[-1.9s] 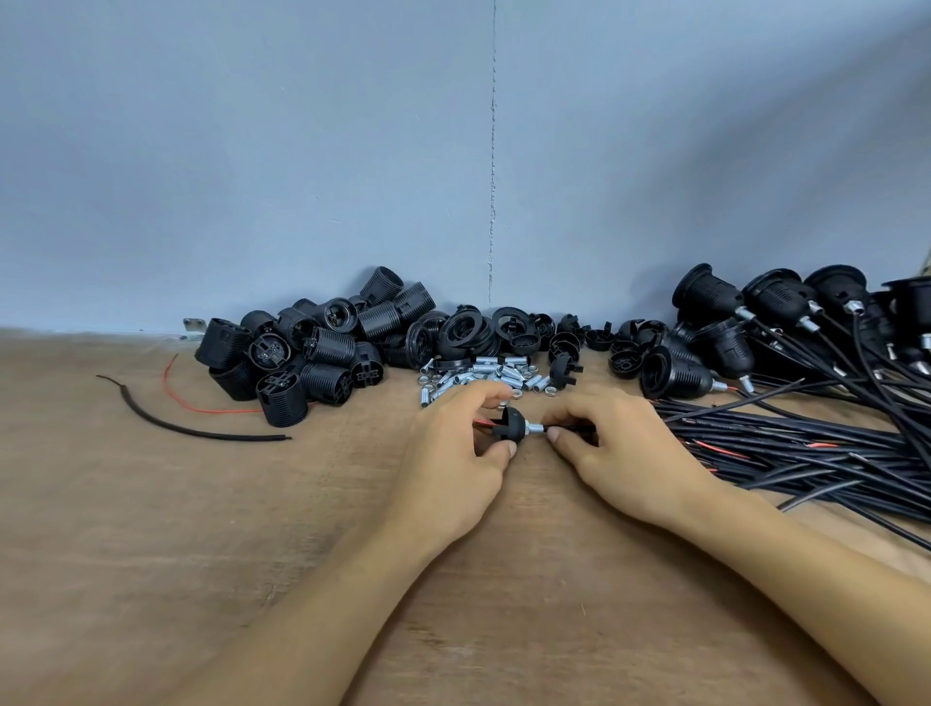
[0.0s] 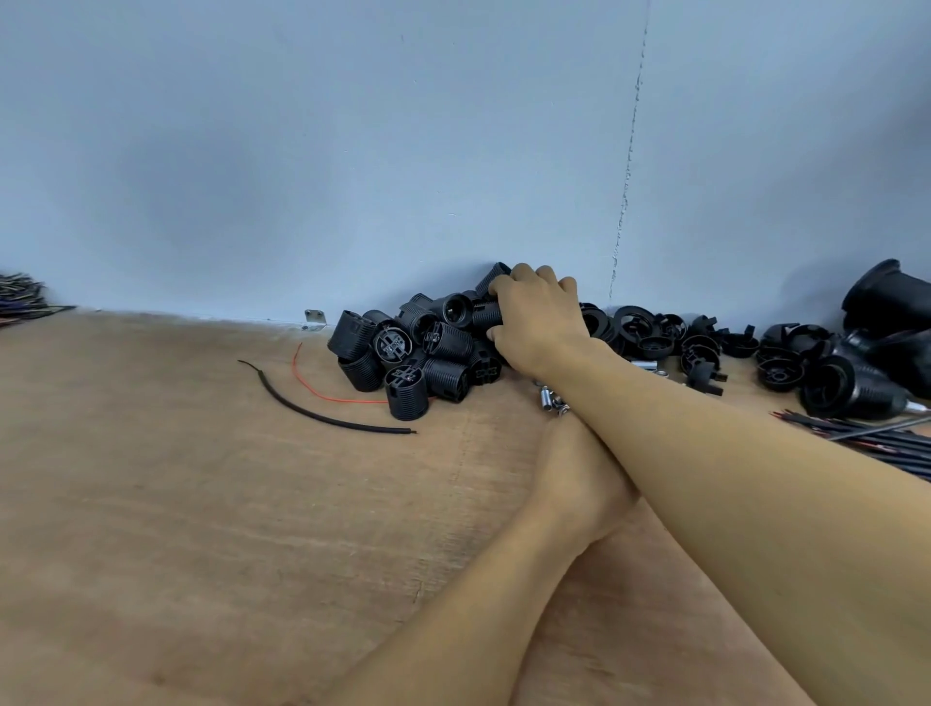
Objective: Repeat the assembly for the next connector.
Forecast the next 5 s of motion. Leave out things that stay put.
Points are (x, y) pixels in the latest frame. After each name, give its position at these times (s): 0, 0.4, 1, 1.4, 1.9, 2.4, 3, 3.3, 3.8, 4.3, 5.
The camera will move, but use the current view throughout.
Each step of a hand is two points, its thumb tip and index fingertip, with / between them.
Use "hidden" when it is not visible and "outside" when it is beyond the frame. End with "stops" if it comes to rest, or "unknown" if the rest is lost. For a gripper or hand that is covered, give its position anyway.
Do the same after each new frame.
black socket cap with metal stem and cable: hidden hidden (682, 453) (679, 445) (699, 461) (719, 461) (742, 480) (757, 439) (754, 470) (758, 482) (756, 491)
black threaded socket body: (489, 313) (493, 305) (539, 305) (675, 388) (708, 401) (739, 395) (641, 414) (641, 433) (652, 426) (645, 436) (644, 447)
right hand: (496, 321)/(498, 290) (492, 309)/(504, 281) (540, 316)/(546, 303) (671, 394)/(669, 366) (692, 404)/(692, 364) (731, 406)/(726, 367) (699, 493)/(678, 438) (719, 444)/(709, 440) (720, 436)/(719, 441) (717, 441)/(716, 449) (702, 455)/(712, 458)

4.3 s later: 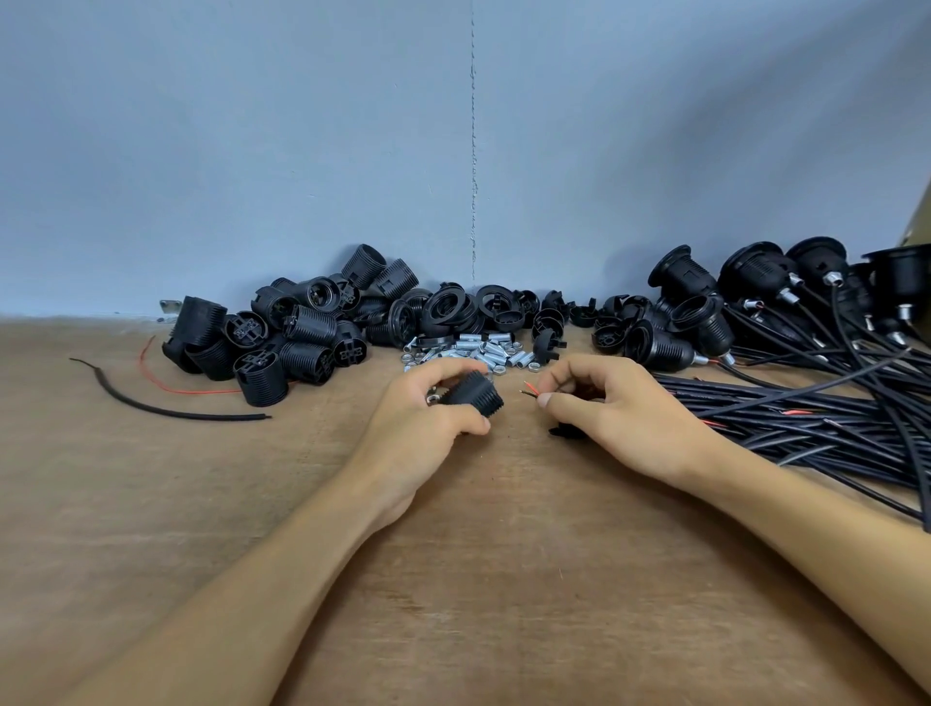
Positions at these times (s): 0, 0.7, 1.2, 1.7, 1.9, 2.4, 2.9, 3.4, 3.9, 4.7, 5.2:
black socket cap with metal stem and cable: (569, 429) (560, 436) (566, 428) (573, 411) (575, 410) (577, 410) (582, 404) (582, 408) (581, 419) (578, 436) (573, 433)
black threaded socket body: (471, 397) (475, 408) (481, 411) (481, 412) (483, 413) (486, 410) (495, 417) stops
left hand: (489, 433)/(490, 367) (467, 450)/(482, 388) (476, 442)/(495, 388) (476, 446)/(497, 388) (479, 447)/(499, 391) (492, 440)/(512, 388) (513, 446)/(517, 393) stops
right hand: (539, 398)/(536, 404) (521, 410)/(525, 411) (517, 408)/(523, 416) (523, 406)/(525, 411) (524, 407)/(526, 414) (524, 400)/(524, 408) (529, 390)/(532, 404) (530, 390)/(536, 404) (530, 386)/(539, 405) (537, 398)/(535, 403) (534, 390)/(537, 405)

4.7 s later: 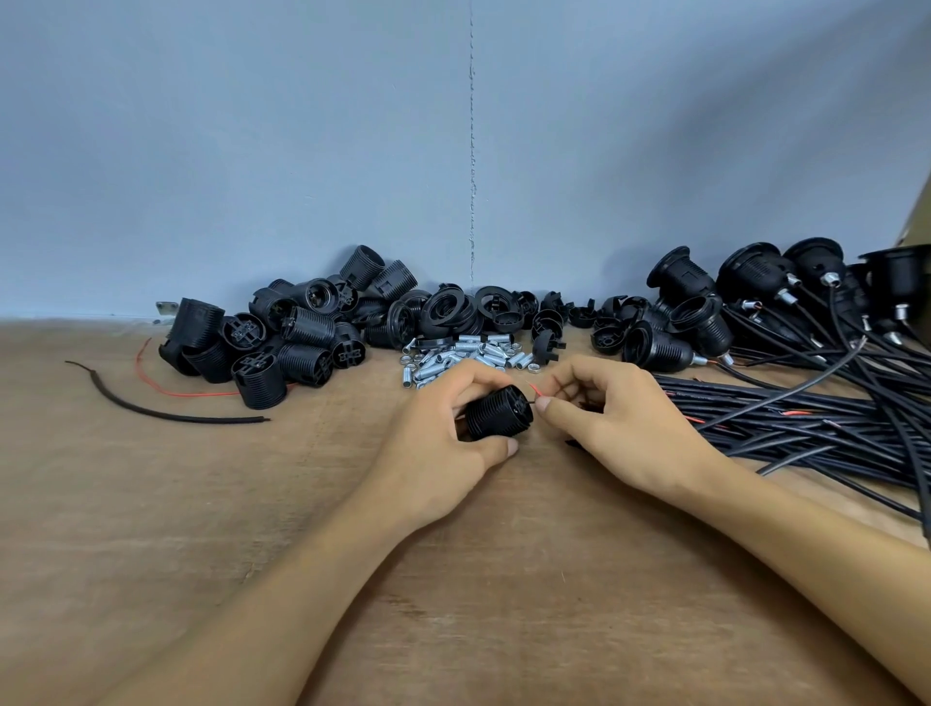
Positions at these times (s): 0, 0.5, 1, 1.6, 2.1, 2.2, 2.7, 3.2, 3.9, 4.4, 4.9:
black socket cap with metal stem and cable: (579, 438) (574, 435) (572, 436) (568, 436) (567, 448) (568, 448) (578, 419) (577, 420) (577, 409) stops
right hand: (538, 400)/(536, 405) (535, 392)/(538, 407) (532, 392)/(534, 405) (527, 393)/(526, 403) (524, 421)/(540, 433) (524, 424)/(540, 435) (528, 431)/(541, 441) (525, 419)/(535, 427) (529, 399)/(541, 415) stops

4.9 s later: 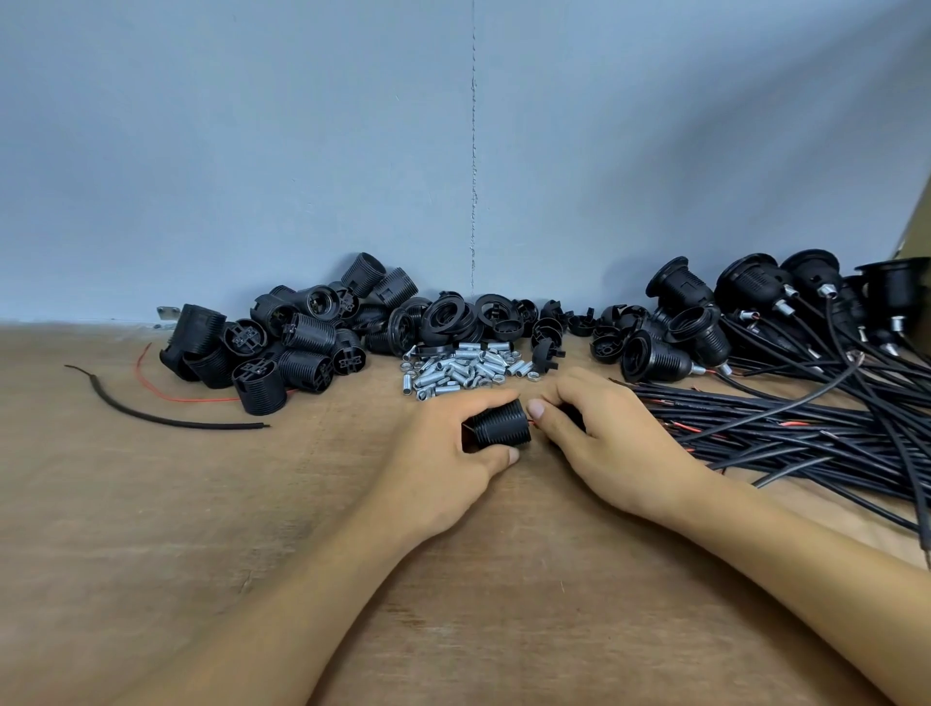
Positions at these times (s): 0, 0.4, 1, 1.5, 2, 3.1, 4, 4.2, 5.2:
black socket cap with metal stem and cable: (572, 418) (572, 424) (573, 433) (559, 421) (522, 413) (514, 407) (519, 417) (516, 418) (524, 410)
black threaded socket body: (496, 426) (501, 430) (491, 419) (504, 412) (485, 414) (476, 408) (493, 420) (495, 421) (495, 409)
left hand: (514, 449)/(519, 382) (518, 452)/(527, 388) (511, 440)/(512, 375) (516, 441)/(515, 386) (542, 432)/(516, 390) (541, 419)/(499, 385) (537, 419)/(509, 422) (537, 418)/(511, 424) (485, 353)/(495, 403)
right hand: (531, 403)/(546, 424) (530, 403)/(553, 432) (540, 393)/(539, 373) (562, 431)/(545, 435) (532, 432)/(504, 391) (520, 436)/(501, 392) (526, 447)/(504, 398) (525, 451)/(505, 402) (527, 413)/(511, 389)

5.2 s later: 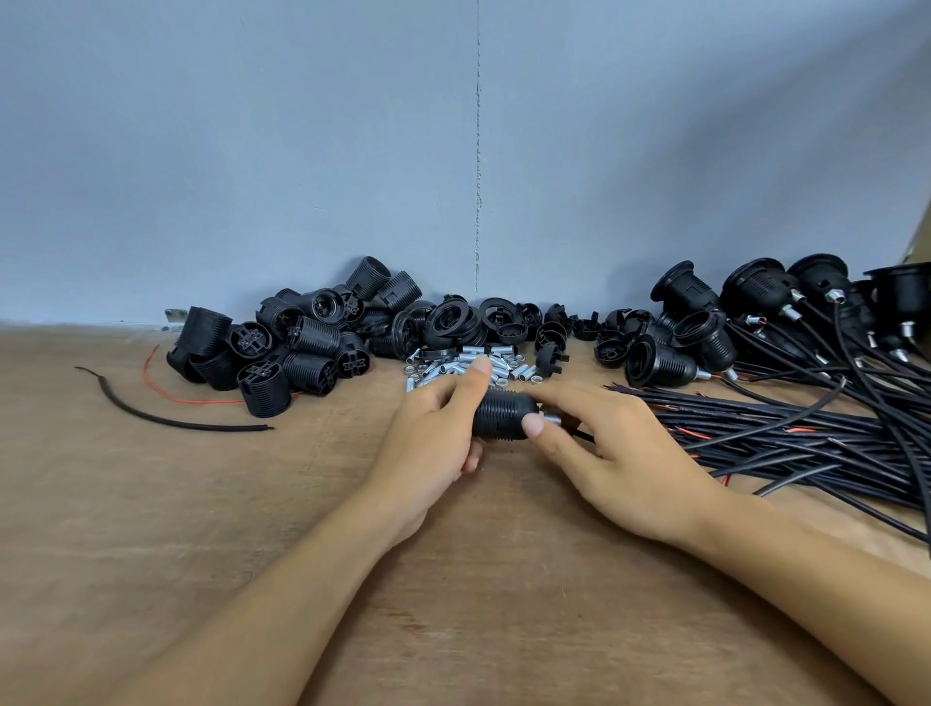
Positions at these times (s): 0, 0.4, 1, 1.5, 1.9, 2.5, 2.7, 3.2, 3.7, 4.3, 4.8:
black socket cap with metal stem and cable: (527, 415) (529, 423) (536, 418) (535, 418) (539, 416) (549, 408) (548, 406) (541, 403) (540, 404) (545, 410) (553, 401)
black threaded socket body: (498, 413) (494, 424) (504, 420) (504, 412) (506, 416) (516, 403) (515, 400) (508, 398) (512, 390) (516, 398) (522, 399)
black plastic shade ring: (452, 317) (452, 317) (452, 317) (446, 311) (452, 293) (475, 391) (484, 391) (478, 389) (486, 377) (492, 384) (495, 395)
left hand: (488, 357)/(498, 407) (514, 439)/(509, 398) (534, 419)/(510, 401) (509, 423)/(498, 390) (442, 345)/(427, 335) (477, 393)/(503, 388) (485, 399)/(511, 379) (478, 393)/(509, 375) (491, 396)/(502, 357) (489, 380)/(502, 380) (490, 408)/(469, 351)
right hand: (529, 418)/(514, 393) (570, 412)/(547, 404) (499, 353)/(484, 343) (451, 317)/(444, 308) (476, 279)/(469, 312) (529, 431)/(524, 399) (526, 428)/(531, 403) (526, 430)/(537, 386) (544, 381)/(573, 430) (521, 431)/(531, 384) (530, 423)/(531, 377)

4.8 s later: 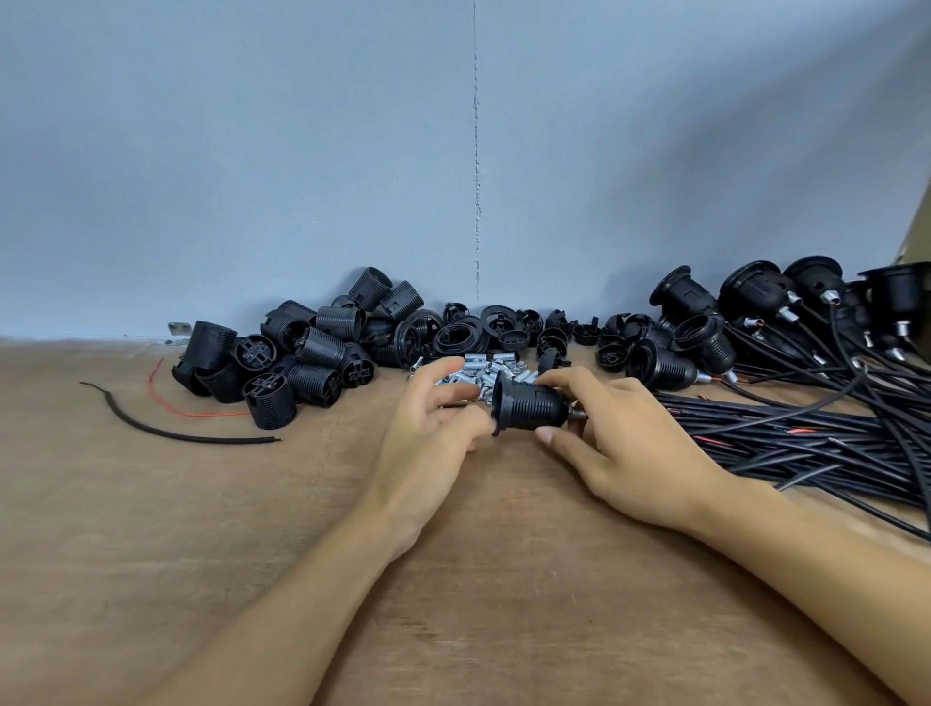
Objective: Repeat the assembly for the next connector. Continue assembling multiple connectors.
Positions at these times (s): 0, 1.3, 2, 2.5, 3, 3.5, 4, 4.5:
black socket cap with metal stem and cable: (557, 408) (569, 384) (562, 397) (556, 395) (550, 368) (723, 282) (735, 302) (735, 302)
black threaded socket body: (527, 406) (541, 374) (532, 391) (526, 394) (523, 367) (706, 267) (729, 283) (729, 283)
black plastic shade ring: (500, 403) (518, 366) (509, 387) (504, 394) (502, 367) (693, 254) (726, 267) (726, 267)
left hand: (495, 415)/(473, 360) (501, 452)/(480, 386) (516, 419)/(487, 380) (494, 439)/(489, 398) (493, 432)/(503, 417) (494, 431)/(504, 419) (497, 432)/(507, 422) (456, 418)/(474, 403)
right hand: (535, 430)/(535, 384) (544, 405)/(553, 364) (540, 413)/(547, 372) (538, 412)/(536, 363) (553, 388)/(546, 342) (720, 305)/(744, 265) (602, 356)/(601, 323) (547, 363)/(545, 333)

